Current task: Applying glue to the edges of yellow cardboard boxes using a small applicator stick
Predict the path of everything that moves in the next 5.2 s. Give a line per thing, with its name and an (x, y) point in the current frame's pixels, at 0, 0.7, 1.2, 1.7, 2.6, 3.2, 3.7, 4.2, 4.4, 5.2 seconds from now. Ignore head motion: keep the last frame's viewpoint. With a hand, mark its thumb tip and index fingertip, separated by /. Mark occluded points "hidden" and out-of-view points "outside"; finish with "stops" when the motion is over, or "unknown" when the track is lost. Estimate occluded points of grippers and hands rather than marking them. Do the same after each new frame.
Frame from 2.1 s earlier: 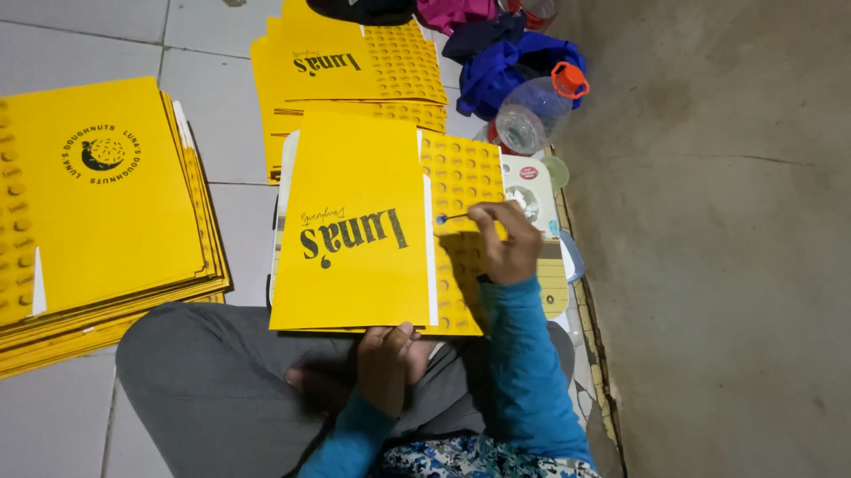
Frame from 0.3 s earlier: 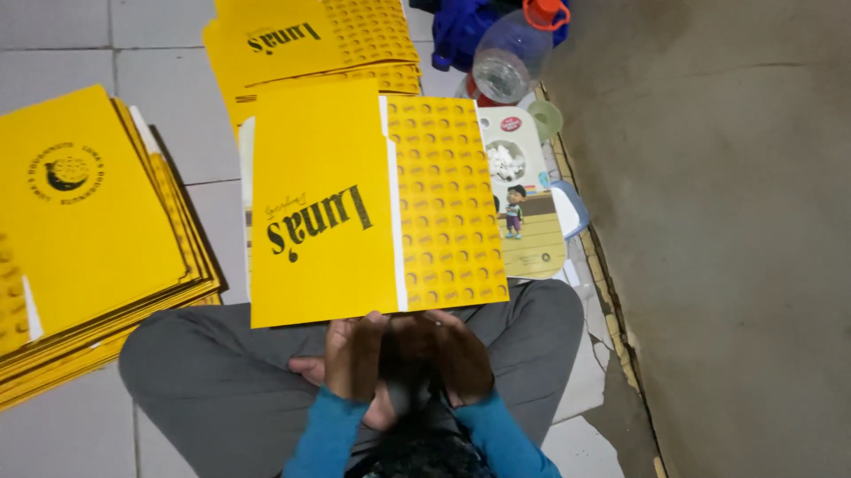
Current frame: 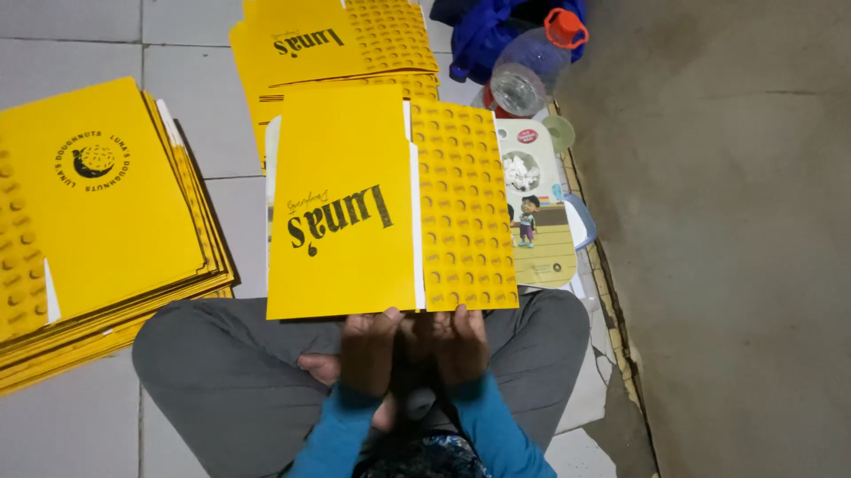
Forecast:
left hand: (397, 311)/(396, 294) (405, 310)/(397, 318) (405, 313)/(414, 307) (405, 313)/(415, 312) (408, 305)/(401, 316) (409, 314)/(408, 313) (397, 319)/(405, 322) (415, 238)/(403, 211) (413, 226)/(406, 203) (413, 226)/(405, 202)
right hand: (457, 308)/(461, 279) (468, 313)/(472, 274) (462, 307)/(470, 275) (459, 307)/(471, 279) (420, 301)/(430, 294) (413, 292)/(428, 289) (423, 303)/(425, 297) (420, 308)/(426, 295) (420, 315)/(421, 308) (420, 305)/(424, 294)

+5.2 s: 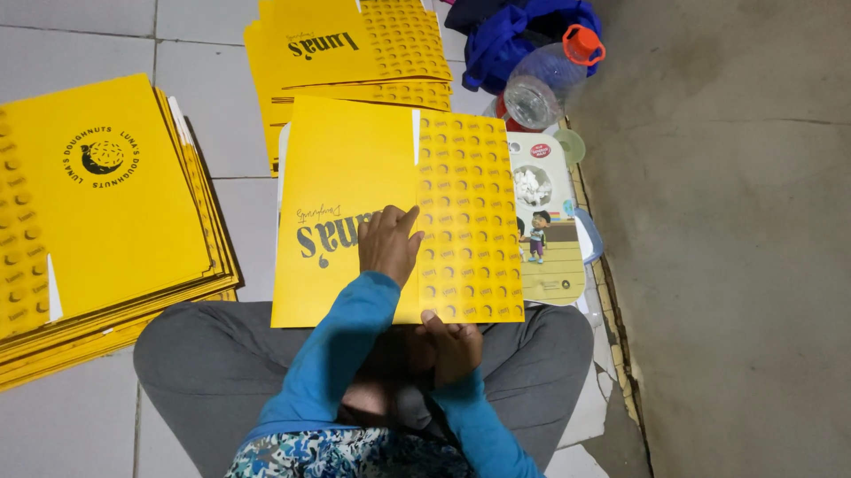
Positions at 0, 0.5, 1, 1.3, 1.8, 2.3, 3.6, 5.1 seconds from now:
left hand: (421, 234)/(414, 210) (421, 234)/(413, 206) (421, 231)/(418, 204) (426, 257)/(420, 206) (422, 267)/(422, 205) (420, 267)/(420, 206) (408, 264)/(418, 211) (425, 264)/(418, 204)
right hand: (427, 315)/(430, 304) (428, 313)/(430, 316) (414, 291)/(430, 307) (418, 292)/(434, 299) (416, 297)/(429, 303) (413, 298)/(435, 301) (413, 334)/(413, 335) (408, 326)/(413, 331)

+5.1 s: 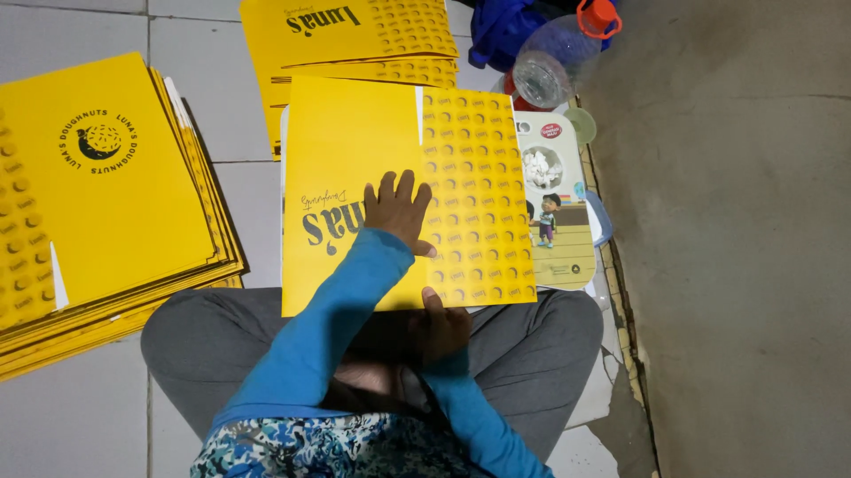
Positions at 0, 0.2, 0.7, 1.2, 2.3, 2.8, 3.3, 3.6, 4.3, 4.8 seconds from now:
white tissue wad: (540, 167) (540, 167) (540, 167) (559, 168) (416, 259) (412, 273) (415, 306) (415, 264) stops
left hand: (433, 251)/(425, 190) (430, 254)/(422, 189) (431, 247)/(423, 187) (427, 241)/(415, 181) (425, 242)/(415, 182) (426, 246)/(416, 184) (425, 246)/(414, 185) (424, 243)/(416, 185) (418, 217)/(413, 184) (414, 207)/(408, 172)
right hand: (416, 315)/(421, 319) (419, 311)/(422, 314) (551, 182)/(550, 171) (562, 159)/(568, 162) (423, 254)/(419, 255) (419, 268)/(417, 267) (421, 294)/(416, 295) (418, 259)/(418, 258) stops

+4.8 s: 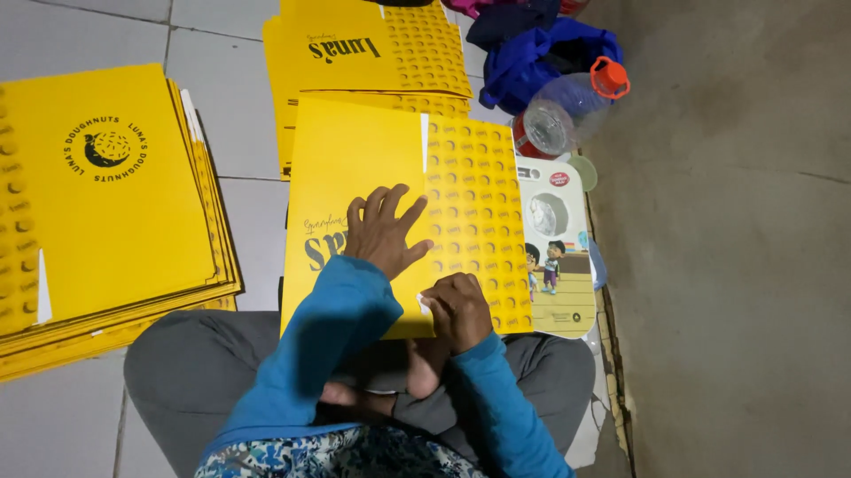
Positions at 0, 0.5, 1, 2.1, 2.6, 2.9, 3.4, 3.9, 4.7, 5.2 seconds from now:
white tissue wad: (424, 303) (425, 301) (429, 279) (431, 250) (430, 236) (427, 295) (432, 328) (425, 285) (425, 308) (425, 279)
left hand: (425, 240)/(422, 206) (413, 226)/(425, 205) (412, 227)/(427, 205) (413, 223)/(425, 205) (408, 224)/(424, 207) (420, 227)/(424, 207) (427, 227)/(422, 205) (433, 238)/(424, 206) stops
right hand: (423, 295)/(423, 295) (423, 292)/(420, 291) (427, 270)/(428, 273) (432, 240)/(432, 246) (431, 235)/(431, 234) (431, 285)/(426, 287) (430, 312)/(424, 313) (425, 279)/(424, 280) (425, 304)/(426, 307) (429, 278)/(428, 277)

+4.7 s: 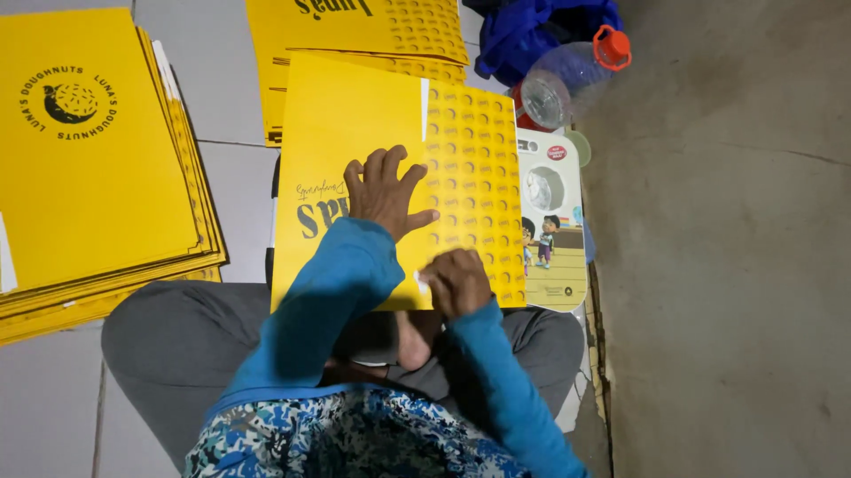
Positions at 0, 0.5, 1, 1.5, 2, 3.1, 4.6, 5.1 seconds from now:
white tissue wad: (422, 280) (421, 252) (422, 292) (427, 283) (426, 302) (429, 295) (427, 249) (427, 252)
left hand: (431, 212)/(420, 177) (431, 212)/(421, 176) (430, 210)/(422, 177) (429, 209)/(422, 176) (430, 210)/(422, 177) (431, 197)/(422, 163) (423, 186)/(424, 162) (419, 183)/(426, 160)
right hand: (422, 276)/(422, 279) (425, 250)/(425, 250) (425, 285)/(427, 286) (429, 308)/(427, 274) (434, 316)/(426, 297) (439, 294)/(430, 296) (432, 247)/(430, 248) (431, 251)/(429, 252)

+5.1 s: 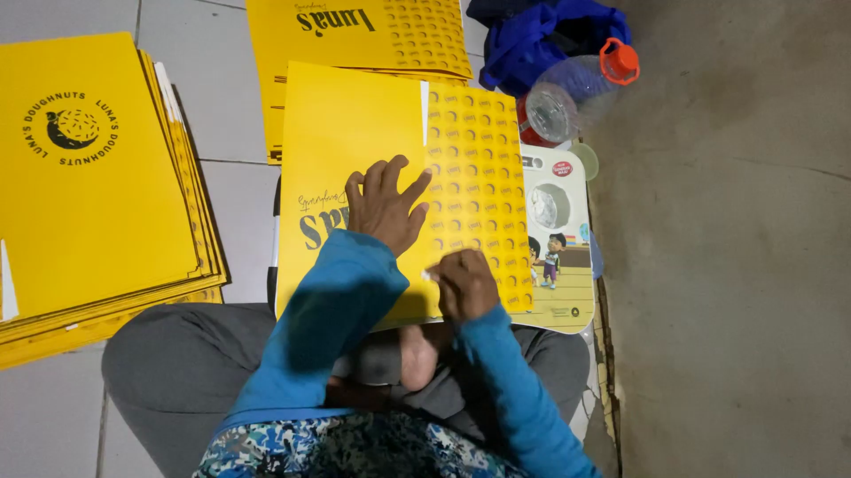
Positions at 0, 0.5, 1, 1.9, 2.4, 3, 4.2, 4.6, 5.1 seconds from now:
white tissue wad: (429, 275) (428, 247) (431, 217) (427, 176) (428, 148) (428, 147) (425, 211) (428, 194) (423, 268)
left hand: (422, 204)/(428, 180) (422, 204)/(423, 173) (422, 203)/(417, 170) (426, 206)/(419, 170) (425, 207)/(413, 170) (426, 205)/(414, 166) (408, 204)/(421, 186) (399, 201)/(423, 185) (402, 200)/(422, 181)
right hand: (434, 274)/(432, 274) (431, 246)/(430, 246) (437, 216)/(436, 214) (431, 174)/(434, 175) (430, 153)/(434, 155) (432, 147)/(432, 152) (427, 208)/(428, 212) (427, 195)/(431, 197) (427, 267)/(435, 267)

